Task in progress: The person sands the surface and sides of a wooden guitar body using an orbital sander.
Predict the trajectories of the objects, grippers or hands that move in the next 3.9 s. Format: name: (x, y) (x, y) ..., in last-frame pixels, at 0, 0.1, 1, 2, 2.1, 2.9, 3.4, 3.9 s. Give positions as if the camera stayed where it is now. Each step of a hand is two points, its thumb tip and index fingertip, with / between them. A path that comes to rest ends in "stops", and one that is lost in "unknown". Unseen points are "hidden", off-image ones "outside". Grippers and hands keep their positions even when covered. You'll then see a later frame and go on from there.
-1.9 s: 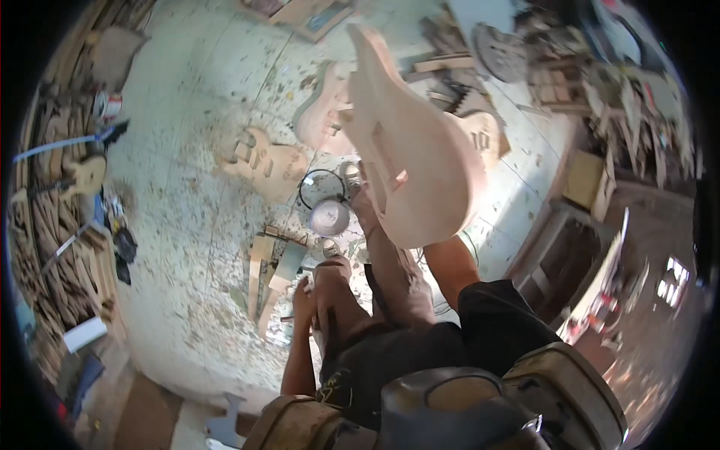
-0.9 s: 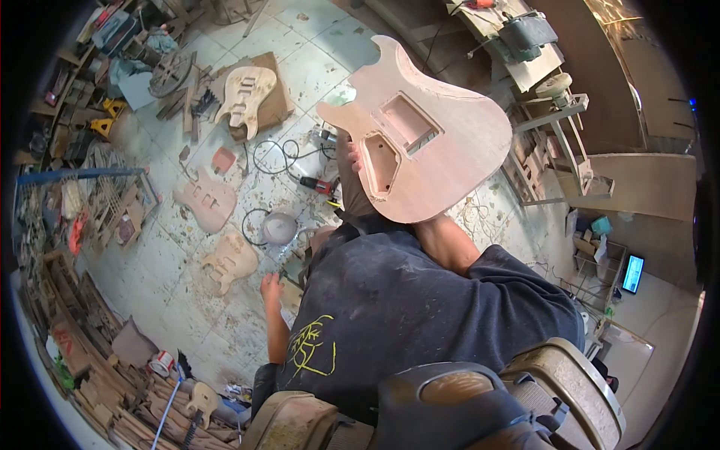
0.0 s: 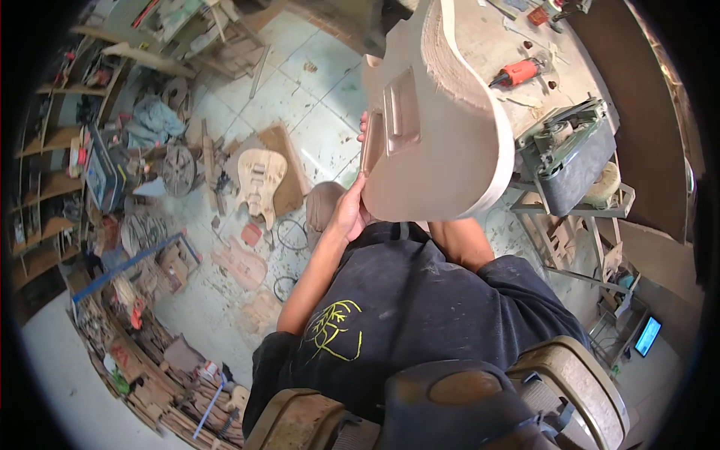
wooden guitar body with routed cavities: (428, 124) (437, 111) (411, 0) (435, 23) (435, 21) (440, 17) (442, 13) (446, 8)
left hand: (361, 173)/(381, 176) (368, 150)/(390, 155) outside outside outside (448, 21)/(454, 27) (448, 25)/(454, 36) (413, 28)/(438, 28)
right hand: (426, 111)/(376, 107) (440, 96)/(390, 88) (428, 40)/(434, 41) (407, 42)/(413, 58) (408, 41)/(414, 57) (393, 33)/(393, 47) (400, 24)/(395, 31) (383, 53)/(388, 64)

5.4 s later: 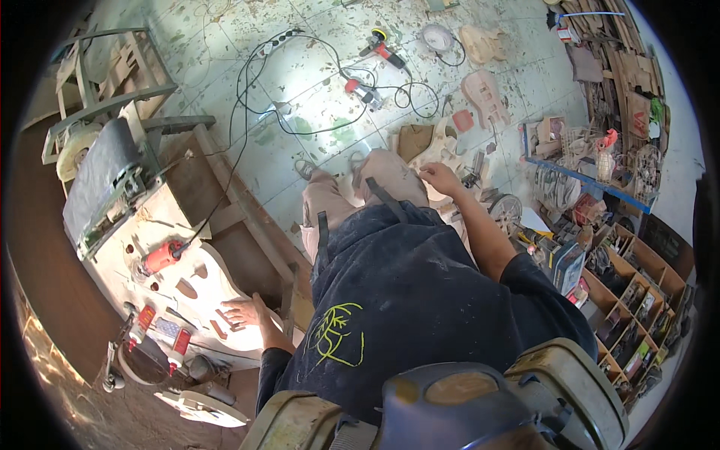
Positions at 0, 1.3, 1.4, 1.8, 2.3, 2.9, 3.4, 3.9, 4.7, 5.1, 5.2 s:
red orbital sander with yellow pad: (382, 51) (382, 51) (382, 51) (382, 51) (382, 51) (375, 61) (385, 112) (341, 232) (278, 318) (265, 295) (265, 297)
red and silver trim router: (362, 92) (358, 95) (348, 92) (293, 88) (284, 90) stops
left hand: (255, 296)/(220, 304) (341, 197)/(323, 198) (341, 196)/(323, 197) (339, 190)/(319, 192) (335, 190)/(315, 190) (334, 183)/(314, 181) (387, 167)/(377, 166) (359, 276)/(359, 266) (378, 315)/(379, 312) (413, 315)/(406, 307) (408, 321)/(400, 313)
right hand: (418, 172)/(420, 170) (360, 106)/(370, 93) (351, 103)/(360, 92) (287, 95)/(302, 92) (358, 61)/(362, 57) (376, 66)/(379, 62) (374, 107)/(377, 113) (325, 193)/(329, 211) (261, 293)/(271, 282) (248, 271)/(262, 262) (248, 274)/(262, 263)

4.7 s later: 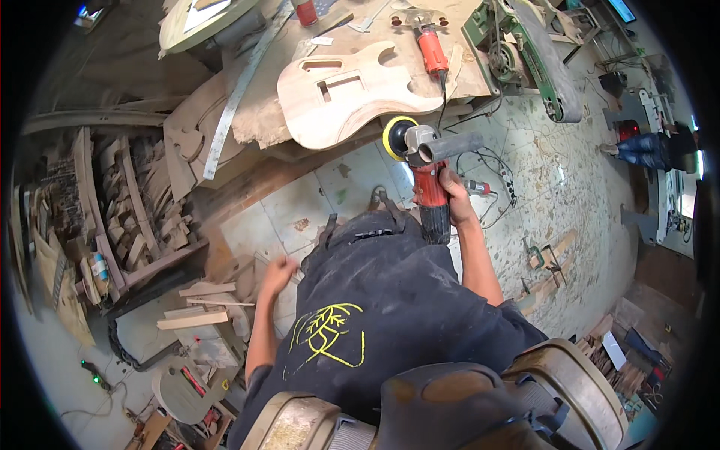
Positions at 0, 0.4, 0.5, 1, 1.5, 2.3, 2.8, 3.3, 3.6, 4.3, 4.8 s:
red orbital sander with yellow pad: (428, 178) (440, 166) (437, 164) (410, 144) (406, 145) (370, 155) (377, 140) (415, 129) (429, 129) (394, 118) (383, 126)
left hand: (298, 264)/(299, 265) (317, 309)/(317, 298) (312, 304)/(312, 292) (302, 186)/(304, 180) (402, 225)/(406, 210) (311, 93)/(302, 79) (326, 98)/(316, 73) stops
right hand: (449, 168)/(422, 169) (457, 159)/(432, 164) (455, 158)/(430, 163) (440, 144)/(412, 146) (449, 155)/(409, 140) (359, 181)/(380, 175) (361, 163)/(381, 160) (399, 145)/(418, 148) (418, 147)/(440, 143) (397, 145)/(408, 131) (390, 152)/(399, 138)

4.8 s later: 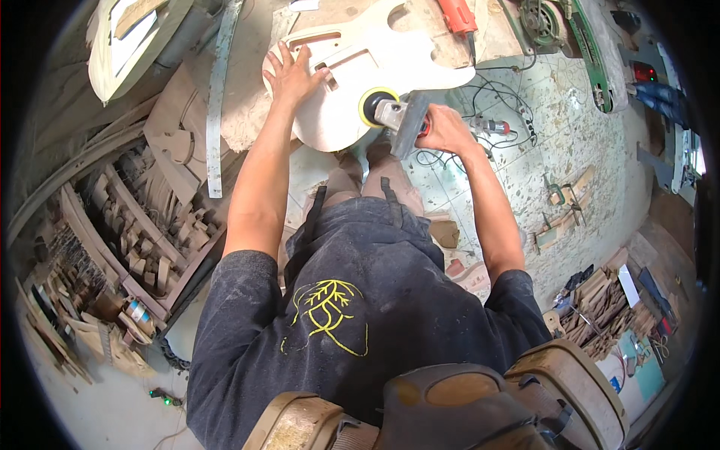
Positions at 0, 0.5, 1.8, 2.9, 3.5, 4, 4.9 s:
red orbital sander with yellow pad: (408, 121) (401, 137) (457, 120) (410, 117) (412, 115) (402, 129) (395, 134)
right hand: (416, 138)/(422, 117) (409, 148)/(411, 124) (444, 130)/(463, 122) (416, 134)/(425, 111) (416, 135)/(424, 113) (405, 147)/(415, 123) (388, 154)/(406, 142)

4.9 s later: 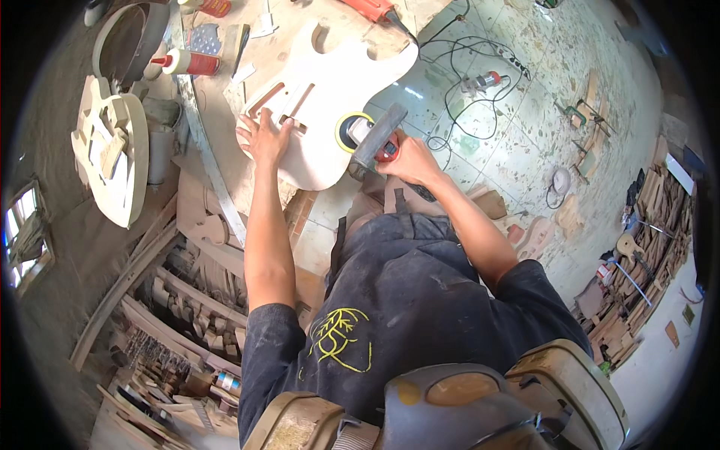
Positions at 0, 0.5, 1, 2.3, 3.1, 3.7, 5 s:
red orbital sander with yellow pad: (379, 143) (385, 125) (422, 110) (431, 96) (390, 105) (382, 113) (385, 134)
right hand: (381, 165)/(394, 145) (377, 144)/(395, 129) (408, 127)/(427, 113) (430, 115)/(443, 93) (399, 124)/(398, 98) (394, 132)/(392, 107) (386, 156)/(396, 138)

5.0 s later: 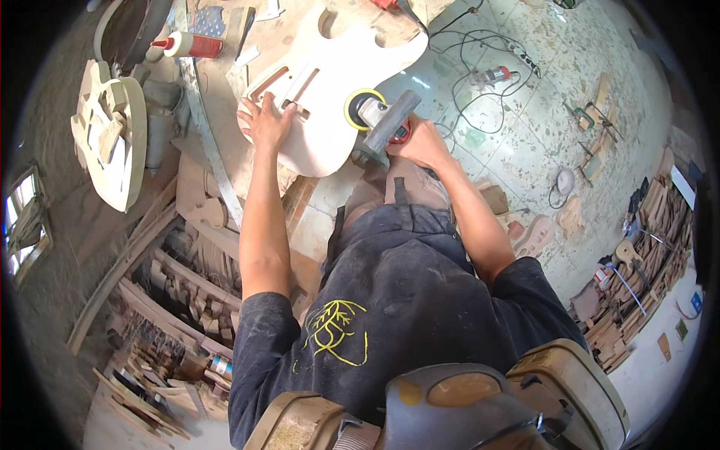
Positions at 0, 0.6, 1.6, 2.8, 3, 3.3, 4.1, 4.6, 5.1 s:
red orbital sander with yellow pad: (390, 124) (419, 99) (402, 101) (398, 104) (404, 91) (397, 99) (387, 123) (384, 126) (407, 166)
right hand: (390, 145)/(401, 128) (408, 114)/(427, 101) (409, 113)/(418, 90) (410, 118)/(415, 96) (412, 109)/(418, 88) (407, 115)/(414, 95) (402, 133)/(399, 109) (399, 140)/(390, 115) (410, 186)/(412, 160)

